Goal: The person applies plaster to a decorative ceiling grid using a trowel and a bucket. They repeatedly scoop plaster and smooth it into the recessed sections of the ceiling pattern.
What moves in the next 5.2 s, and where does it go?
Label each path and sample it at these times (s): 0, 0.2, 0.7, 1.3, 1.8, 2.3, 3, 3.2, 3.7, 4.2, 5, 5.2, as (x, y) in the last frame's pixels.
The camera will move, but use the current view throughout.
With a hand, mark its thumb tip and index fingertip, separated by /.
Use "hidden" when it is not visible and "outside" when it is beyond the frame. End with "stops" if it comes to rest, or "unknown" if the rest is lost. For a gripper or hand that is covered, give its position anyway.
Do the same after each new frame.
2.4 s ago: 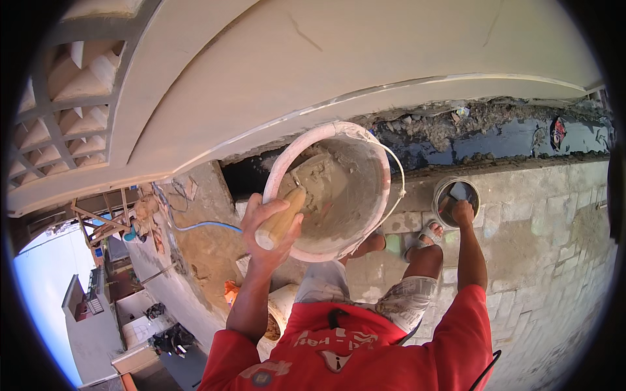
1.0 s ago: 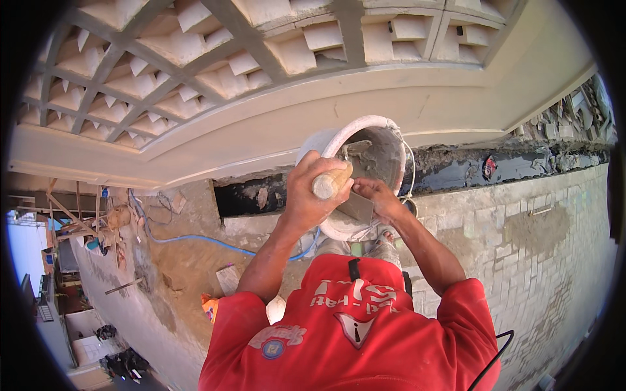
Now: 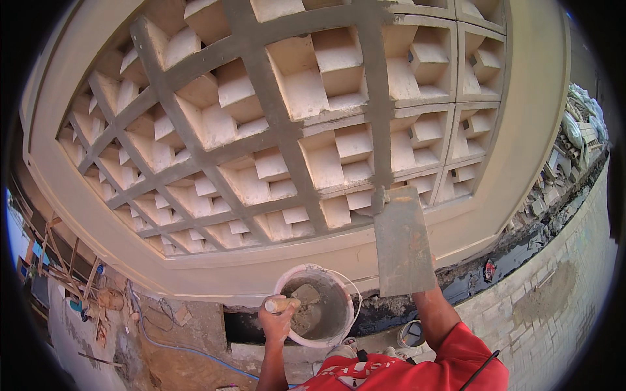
pink plaster bucket: (313, 306) (291, 312) (270, 319) (273, 312) (277, 303) (275, 304) (273, 306) (275, 305) (277, 303) (274, 305) stops
wooden-handled masonry trowel: (292, 302) (273, 307) (251, 315) (256, 309) (258, 300) (257, 300) (256, 301) (258, 300) (259, 299) (257, 301) stops
flat rectangular plastering trowel: (403, 241) (389, 215) (365, 160) (357, 142) (358, 154) (356, 146) (362, 149) (355, 170) (319, 176) (392, 130) (383, 119) (374, 149)
left hand: (293, 305)/(283, 299) (274, 309)/(265, 303) (250, 316)/(241, 311) (254, 310)/(246, 305) (257, 302)/(248, 297) (255, 301)/(247, 296) (254, 301)/(247, 296) (256, 300)/(248, 295) (258, 301)/(250, 296) (256, 303)/(249, 298) stops
right hand: (415, 246)/(401, 236) (405, 222)/(392, 204) (364, 173)/(377, 137) (365, 160)/(360, 130) (364, 172)/(362, 143) (357, 158)/(365, 130) (362, 160)/(371, 132) (359, 175)/(367, 147) (326, 179)/(335, 154) (399, 115)/(392, 108) (395, 101)/(380, 96) (381, 141)/(376, 119)

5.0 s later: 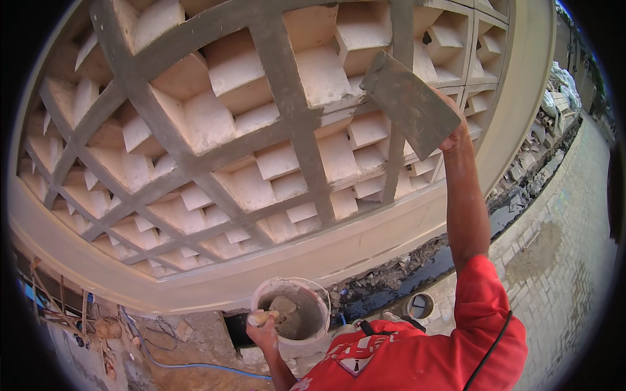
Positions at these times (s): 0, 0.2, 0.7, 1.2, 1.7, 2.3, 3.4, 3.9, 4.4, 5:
pink plaster bucket: (290, 313) (289, 314) (287, 318) (287, 315) (285, 316) (286, 314) (294, 313) (297, 309) (303, 305) (306, 305)
wooden-handled masonry trowel: (272, 314) (272, 315) (268, 318) (268, 316) (265, 319) (267, 317) (274, 312) (278, 311) (284, 307) (287, 307)
flat rectangular plastering trowel: (410, 105) (404, 137) (336, 136) (375, 132) (362, 152) (388, 131) (371, 136) (417, 116) (414, 112) (409, 117)
left hand: (271, 315)/(262, 312) (270, 317)/(261, 314) (267, 319)/(257, 317) (266, 319)/(257, 315) (265, 319)/(254, 316) (266, 317)/(256, 314) (273, 313)/(263, 308) (277, 313)/(267, 309) (284, 310)/(274, 306) (286, 308)/(276, 303)
right hand: (425, 86)/(404, 79) (416, 129)/(401, 104) (337, 149)/(348, 119) (375, 137)/(388, 112) (366, 153)/(374, 129) (393, 135)/(401, 112) (379, 134)/(388, 115) (422, 129)/(415, 102) (420, 130)/(411, 104) (413, 128)/(409, 102)

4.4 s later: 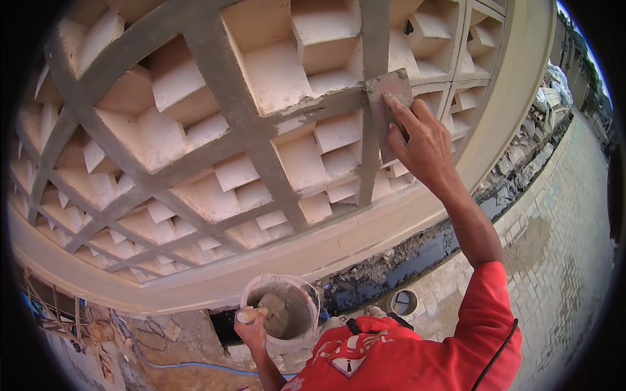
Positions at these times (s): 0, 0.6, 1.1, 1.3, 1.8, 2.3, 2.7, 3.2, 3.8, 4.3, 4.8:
pink plaster bucket: (280, 310) (282, 309) (283, 309) (282, 309) (283, 309) (285, 307) (287, 305) (286, 309) (275, 312) (270, 319) (272, 316)
wooden-handled masonry trowel: (261, 312) (264, 312) (265, 310) (263, 311) (265, 311) (268, 308) (269, 307) (268, 310) (255, 314) (251, 319) (255, 316)
flat rectangular plastering trowel: (391, 112) (386, 118) (382, 128) (392, 144) (395, 138) (395, 118) (391, 136) (386, 147) (342, 144) (323, 158) (354, 201)
right hand: (398, 132)/(388, 103) (390, 129)/(387, 100) (387, 138)/(381, 109) (395, 152)/(389, 123) (395, 147)/(391, 117) (396, 132)/(393, 100) (394, 144)/(388, 115) (389, 151)/(390, 120) (350, 147)/(361, 121) (337, 155)/(345, 128) (362, 182)/(344, 157)

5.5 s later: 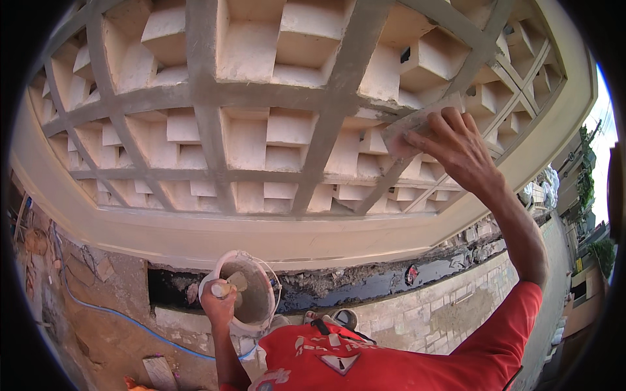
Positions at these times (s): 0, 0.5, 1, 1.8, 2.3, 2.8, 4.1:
pink plaster bucket: (243, 291) (261, 299) (259, 296) (250, 297) (244, 297) (234, 297) (231, 295)
wooden-handled masonry trowel: (230, 287) (248, 298) (246, 296) (236, 294) (229, 293) (217, 294) (212, 293)
flat rectangular plastering trowel: (423, 125) (400, 89) (433, 70) (407, 108) (386, 114) (443, 168) (451, 154)
left hand: (234, 290)/(224, 284) (250, 301)/(240, 298) (249, 299)/(239, 297) (238, 297)/(228, 293) (231, 297)/(219, 292) (217, 296)/(207, 289) (210, 296)/(201, 289)
right hand: (433, 146)/(411, 136) (410, 116)/(391, 109) (442, 93)/(417, 81) (426, 133)/(396, 111) (411, 139)/(380, 115) (453, 171)/(444, 132) (459, 153)/(450, 126)

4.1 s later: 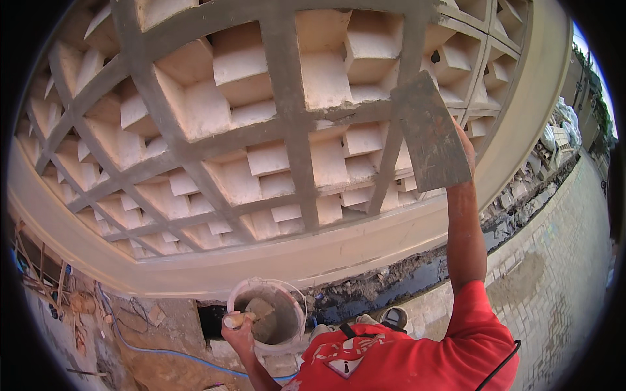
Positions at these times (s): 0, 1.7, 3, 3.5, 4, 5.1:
pink plaster bucket: (266, 316) (268, 315) (266, 311) (270, 302) (310, 309) (354, 304)
wooden-handled masonry trowel: (248, 317) (251, 314) (248, 309) (252, 303) (296, 307) (344, 307)
flat rectangular plastering trowel: (431, 133) (410, 163) (381, 144) (368, 221) (410, 301) (394, 321)
left hand: (247, 319)/(238, 315) (249, 316)/(240, 312) (246, 311)/(237, 305) (251, 306)/(242, 299) (294, 313)/(288, 305) (344, 317)/(343, 308)
right hand: (439, 129)/(423, 104) (424, 166)/(415, 134) (382, 147)/(396, 125) (377, 212)/(366, 185) (414, 291)/(410, 293) (389, 330)/(391, 329)

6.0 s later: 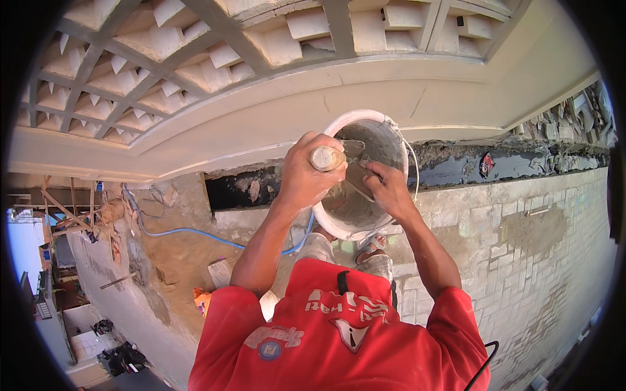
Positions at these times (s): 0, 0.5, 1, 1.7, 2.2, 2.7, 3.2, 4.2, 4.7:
pink plaster bucket: (359, 175) (356, 177) (357, 187) (327, 179) (253, 152) (228, 171) (226, 162) (212, 175) (215, 171)
wooden-handled masonry trowel: (338, 155) (338, 149) (342, 165) (306, 150) (231, 141) (208, 166) (207, 157) (195, 169) (196, 165)
flat rectangular plastering trowel: (360, 183) (352, 188) (353, 191) (347, 203) (334, 119) outside outside outside outside
left hand: (343, 168)/(338, 150) (340, 165)/(340, 146) (345, 181)/(346, 159) (311, 166)/(307, 147) (233, 148)/(227, 137) (207, 169)/(201, 161) (206, 162)/(201, 155) (193, 172)/(188, 164) (195, 169)/(189, 162)
right hand: (370, 179)/(364, 164) (357, 181)/(349, 168) (353, 182)/(346, 177) (363, 183)/(347, 183) (345, 136)/(343, 92) outside (255, 10)/outside outside outside

